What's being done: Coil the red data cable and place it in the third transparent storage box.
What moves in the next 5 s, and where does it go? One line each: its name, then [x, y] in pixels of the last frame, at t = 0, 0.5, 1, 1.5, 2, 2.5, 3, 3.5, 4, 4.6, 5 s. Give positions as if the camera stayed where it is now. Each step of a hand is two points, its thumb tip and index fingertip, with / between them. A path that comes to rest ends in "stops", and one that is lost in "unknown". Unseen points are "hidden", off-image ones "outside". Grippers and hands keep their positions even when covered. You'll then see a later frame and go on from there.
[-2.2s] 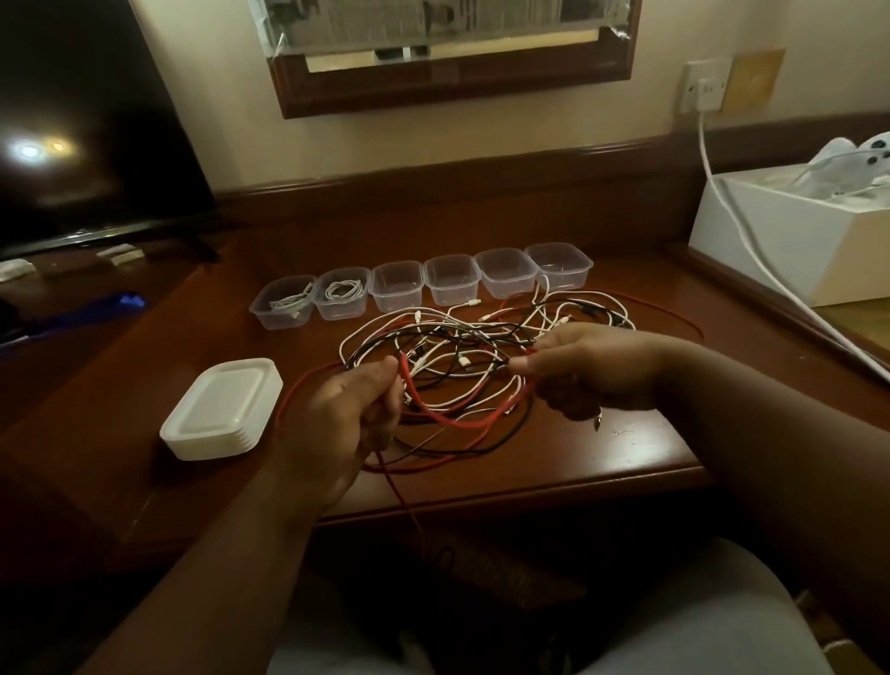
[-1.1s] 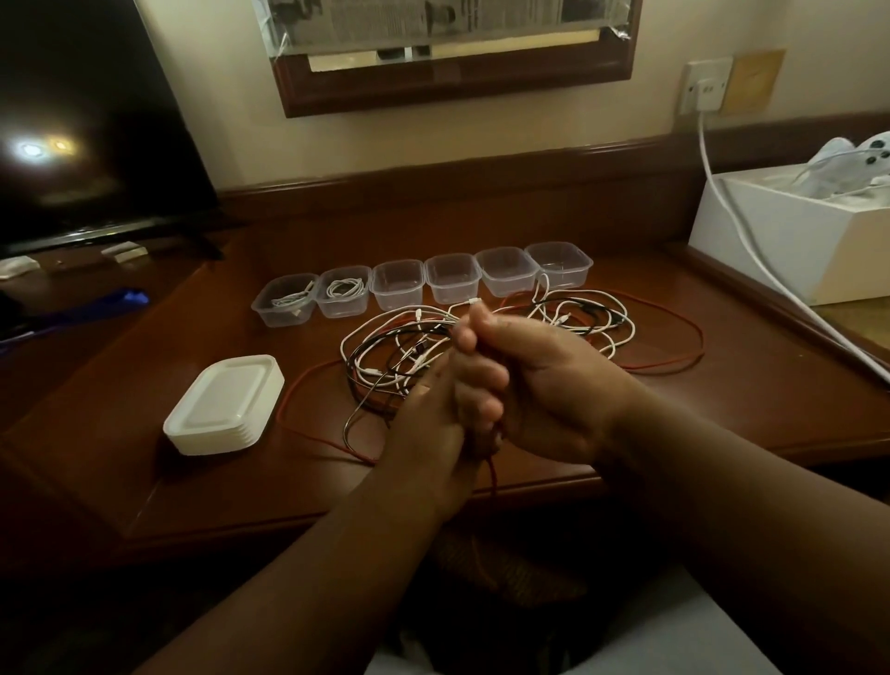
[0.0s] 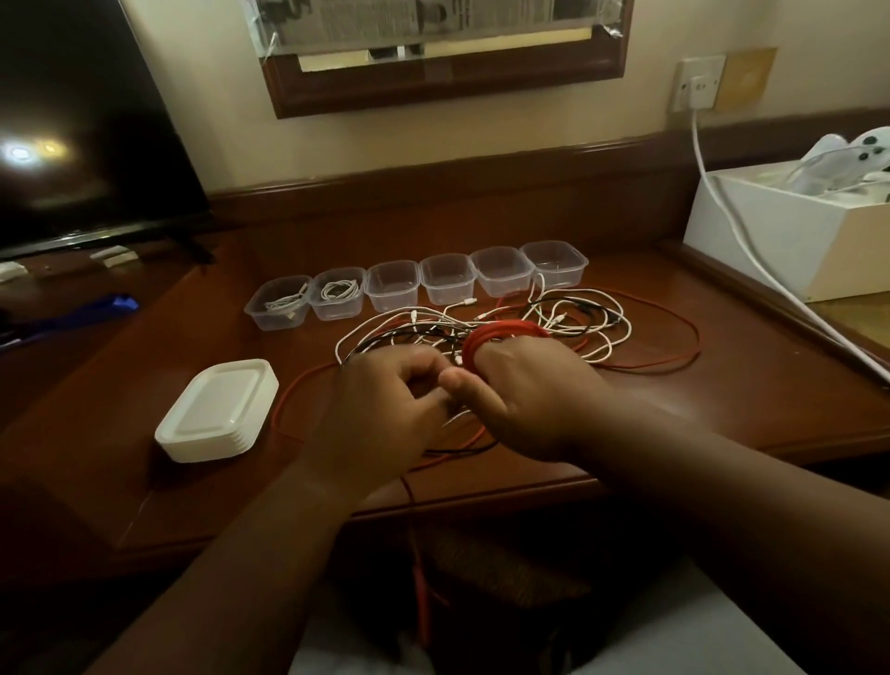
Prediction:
red data cable: [494, 334] [528, 260] [470, 363] [508, 281] [527, 306] [474, 310] [495, 302] [518, 265] [456, 349] [457, 397] [518, 278]
left hand: [470, 376]/[465, 388] [493, 383]/[517, 398] [447, 354]/[435, 388] [469, 407]/[472, 437] [442, 421]/[452, 443] [437, 312]/[452, 340] [475, 358]/[462, 371] [483, 372]/[504, 393] [439, 324]/[445, 342] [444, 346]/[427, 366] [493, 400]/[510, 409]
right hand: [440, 376]/[482, 403] [598, 179]/[506, 268] [449, 289]/[492, 377] [476, 262]/[470, 299] [516, 261]/[500, 297] [471, 271]/[495, 331] [446, 309]/[468, 365] [543, 196]/[472, 263] [491, 237]/[463, 391] [440, 314]/[465, 435] [615, 183]/[478, 281]

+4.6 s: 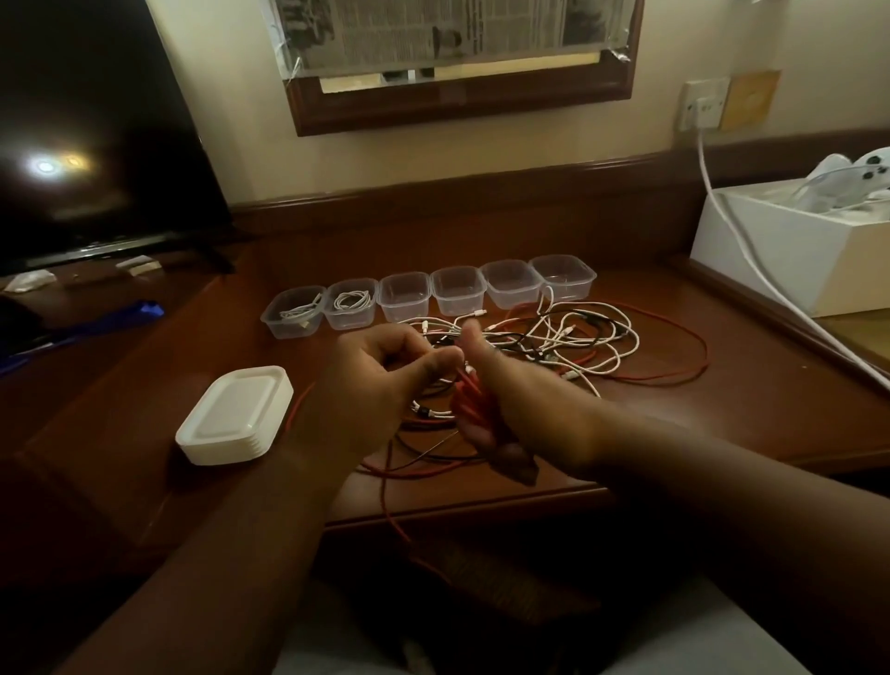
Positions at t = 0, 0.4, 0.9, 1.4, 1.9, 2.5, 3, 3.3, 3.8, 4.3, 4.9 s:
red data cable: [474, 401] [534, 288] [490, 349] [490, 365] [533, 301] [473, 403] [473, 383] [470, 366] [453, 307] [460, 305] [501, 335]
left hand: [463, 352]/[445, 371] [508, 405]/[524, 414] [464, 338]/[460, 367] [471, 352]/[460, 360] [488, 394]/[492, 390] [480, 351]/[513, 376] [478, 375]/[514, 402] [475, 354]/[491, 374] [438, 274]/[458, 294] [432, 280]/[455, 299] [453, 284]/[440, 305]
right hand: [460, 321]/[482, 438] [627, 201]/[496, 291] [529, 244]/[513, 362] [467, 305]/[486, 406] [509, 263]/[494, 341] [466, 361]/[519, 401] [475, 344]/[516, 416] [478, 311]/[522, 394] [456, 287]/[445, 310] [470, 293]/[460, 279] [502, 317]/[488, 314]

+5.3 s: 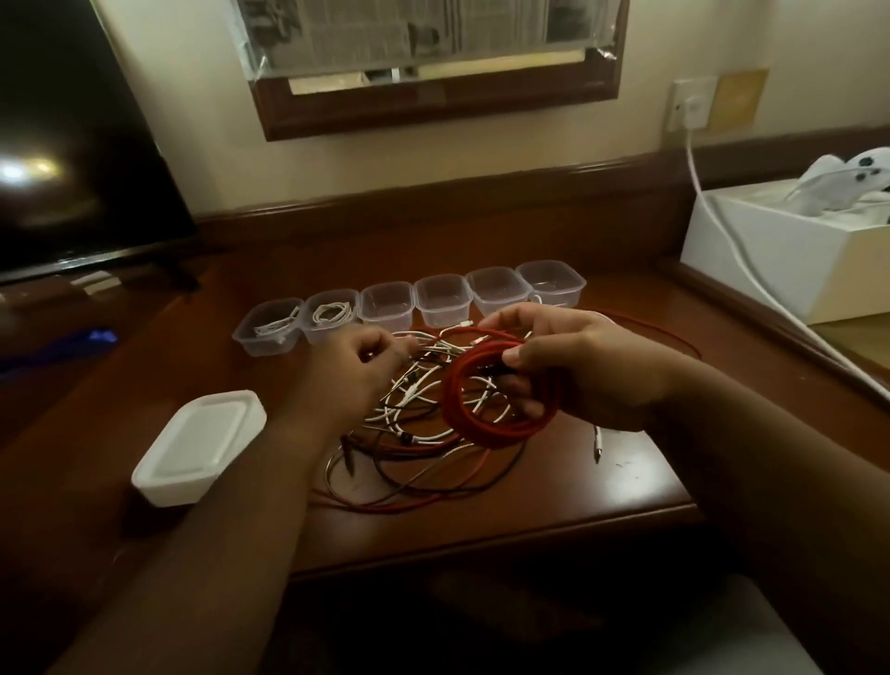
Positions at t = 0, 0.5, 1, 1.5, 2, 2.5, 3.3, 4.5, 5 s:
red data cable: [498, 391] [492, 397] [449, 381] [459, 406] [477, 406] [471, 412] [513, 390] [460, 345] [418, 380]
left hand: [417, 336]/[410, 356] [461, 365]/[475, 348] [406, 351]/[429, 348] [448, 392]/[434, 351] [461, 399]/[479, 393] [484, 423]/[501, 381] [416, 403]/[440, 383] [444, 385]/[476, 371] [456, 400]/[485, 383]
right hand: [505, 363]/[471, 340] [480, 354]/[457, 349] [457, 323]/[449, 306] [465, 332]/[438, 341] [470, 333]/[446, 344] [447, 359]/[437, 364] [496, 340]/[486, 347] [489, 295]/[473, 287] [429, 361]/[417, 341]

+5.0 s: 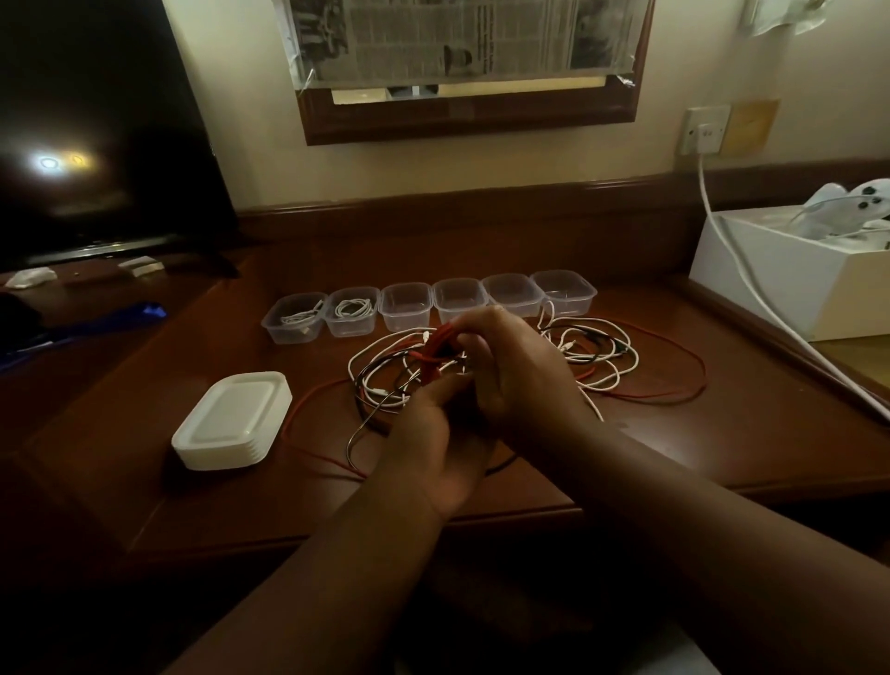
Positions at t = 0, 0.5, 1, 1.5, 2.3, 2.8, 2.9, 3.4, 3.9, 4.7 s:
red data cable: [448, 355] [445, 377] [495, 366] [484, 353] [487, 321] [485, 318] [483, 317] [482, 316] [468, 326] [468, 324]
left hand: [479, 375]/[505, 363] [473, 399]/[493, 384] [464, 393]/[482, 371] [454, 364]/[474, 366] [460, 320]/[474, 319] [469, 328]/[480, 322] [470, 327]/[481, 319] [471, 324]/[485, 315] [472, 332]/[479, 321] [465, 345]/[470, 321]
right hand: [460, 337]/[449, 321] [448, 375]/[440, 339] [516, 318]/[506, 321] [503, 333]/[482, 343] [501, 286]/[480, 310] [503, 282]/[485, 300] [503, 283]/[486, 302] [492, 288]/[484, 304] [476, 301]/[470, 316] [463, 312]/[469, 311]

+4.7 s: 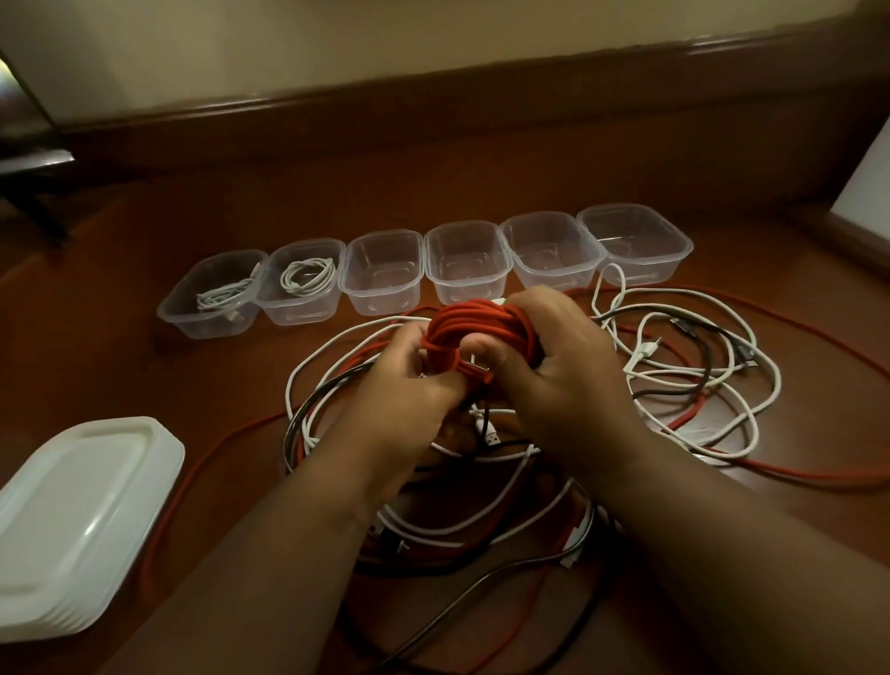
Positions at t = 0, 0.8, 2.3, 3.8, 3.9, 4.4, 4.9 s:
red data cable: [480, 344] [500, 346] [470, 366] [473, 348] [472, 354] [458, 335] [401, 356]
left hand: [473, 377]/[483, 330] [491, 343]/[499, 359] [461, 359]/[465, 359] [466, 363]/[472, 323] [490, 374]/[483, 320] [401, 272]/[451, 286] [289, 243]/[361, 264]
right hand: [468, 333]/[482, 317] [512, 304]/[467, 337] [473, 339]/[470, 360] [465, 351]/[495, 340] [472, 350]/[497, 339] [464, 289]/[455, 307] [397, 270]/[400, 283]

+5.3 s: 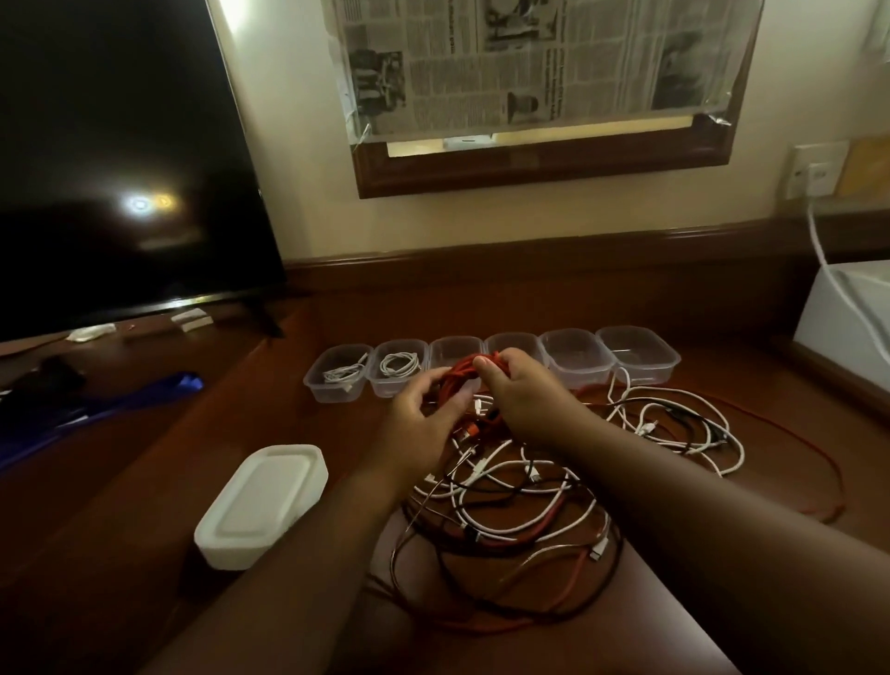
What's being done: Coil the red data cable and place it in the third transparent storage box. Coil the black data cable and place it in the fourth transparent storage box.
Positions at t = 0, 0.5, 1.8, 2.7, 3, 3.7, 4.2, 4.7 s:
red data cable: [470, 392] [387, 351] [409, 363] [415, 391] stops
black data cable: [508, 518] [508, 518] [508, 518] [512, 480] [560, 430] [560, 431] [589, 403] [556, 399]
left hand: [464, 383]/[465, 368] [376, 344]/[367, 343] [406, 359]/[410, 341] [507, 430]/[509, 434] [482, 408]/[489, 429] [537, 328]/[573, 342] [527, 383]/[552, 372] [486, 363]/[492, 377]
right hand: [474, 356]/[475, 373] [450, 431]/[454, 411] [451, 423]/[457, 422] [522, 460]/[519, 451] [573, 344]/[564, 362] [496, 439]/[495, 436] [593, 325]/[581, 355] [571, 392]/[590, 388]

